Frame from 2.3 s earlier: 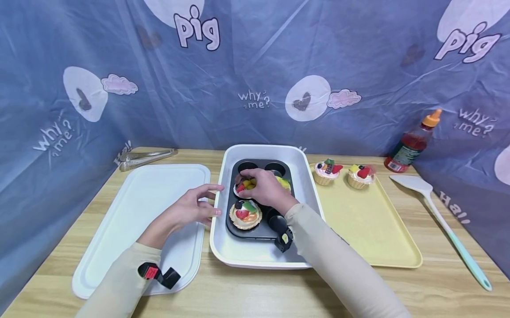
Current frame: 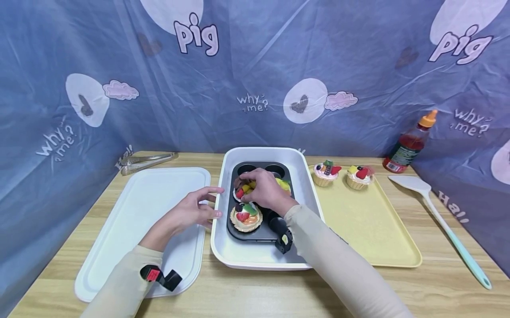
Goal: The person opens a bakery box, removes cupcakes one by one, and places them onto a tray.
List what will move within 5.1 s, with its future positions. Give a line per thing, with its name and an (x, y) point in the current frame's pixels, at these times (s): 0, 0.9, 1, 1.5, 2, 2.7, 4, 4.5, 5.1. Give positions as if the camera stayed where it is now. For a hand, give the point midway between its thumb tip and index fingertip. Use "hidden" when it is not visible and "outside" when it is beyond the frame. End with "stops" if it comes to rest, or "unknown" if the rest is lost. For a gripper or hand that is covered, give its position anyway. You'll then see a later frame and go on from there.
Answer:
chocolate cupcake with red and yellow fruit: (245, 190) (250, 181) (251, 179) (259, 173) (266, 171) (274, 170) (332, 173) (337, 186) (335, 195)
right hand: (244, 190) (248, 178) (250, 176) (260, 167) (267, 166) (275, 163) (337, 162) (341, 177) (337, 187)

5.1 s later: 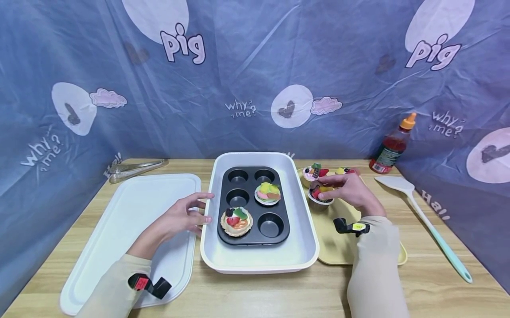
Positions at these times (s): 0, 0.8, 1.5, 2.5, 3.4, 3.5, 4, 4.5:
right hand: (324, 189) (323, 192) (324, 183) (288, 169) (273, 187) (273, 189) (271, 192) (272, 194)

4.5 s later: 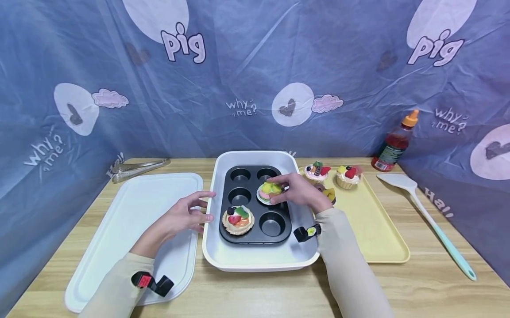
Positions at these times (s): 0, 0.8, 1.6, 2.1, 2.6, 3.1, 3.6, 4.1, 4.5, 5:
cupcake with yellow and pink topping: (269, 192) (270, 193) (271, 190) (271, 189) (271, 188) (275, 183) (301, 172) (326, 170) (341, 174) (352, 184)
right hand: (273, 193) (274, 194) (274, 192) (274, 189) (275, 187) (280, 182) (307, 170) (335, 167) (351, 171) (361, 180)

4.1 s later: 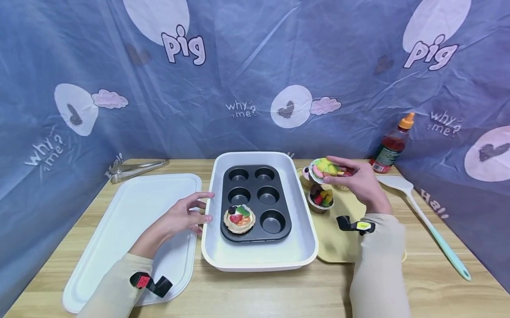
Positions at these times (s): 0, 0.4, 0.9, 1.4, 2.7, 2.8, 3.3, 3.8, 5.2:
cupcake with yellow and pink topping: (324, 171) (339, 175) (349, 185) (351, 192) (355, 201) stops
right hand: (333, 168) (349, 172) (358, 181) (359, 189) (364, 194) (365, 195) (368, 190) (367, 183) (334, 164)

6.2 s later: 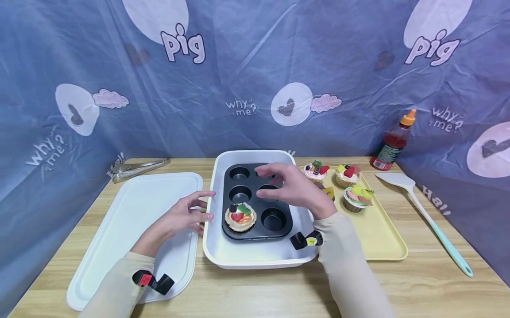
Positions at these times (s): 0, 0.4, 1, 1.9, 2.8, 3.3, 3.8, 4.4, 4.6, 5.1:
cream cupcake with strawberry, blackberry and leaf: (241, 216) (241, 216) (241, 216) (240, 217) (241, 219) (240, 218) (238, 215) (238, 213) (238, 212) (243, 203)
right hand: (261, 184) (250, 196) (245, 206) (241, 215) (243, 221) (242, 220) (241, 217) (240, 214) (240, 212) (247, 203)

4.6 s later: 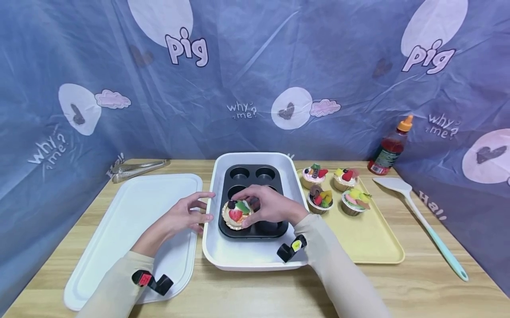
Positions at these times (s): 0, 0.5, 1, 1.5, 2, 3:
cream cupcake with strawberry, blackberry and leaf: (237, 214) (243, 205) (265, 195) (316, 195) (331, 218) (333, 232)
right hand: (240, 214) (247, 204) (270, 194) (324, 195) (339, 219) (341, 231)

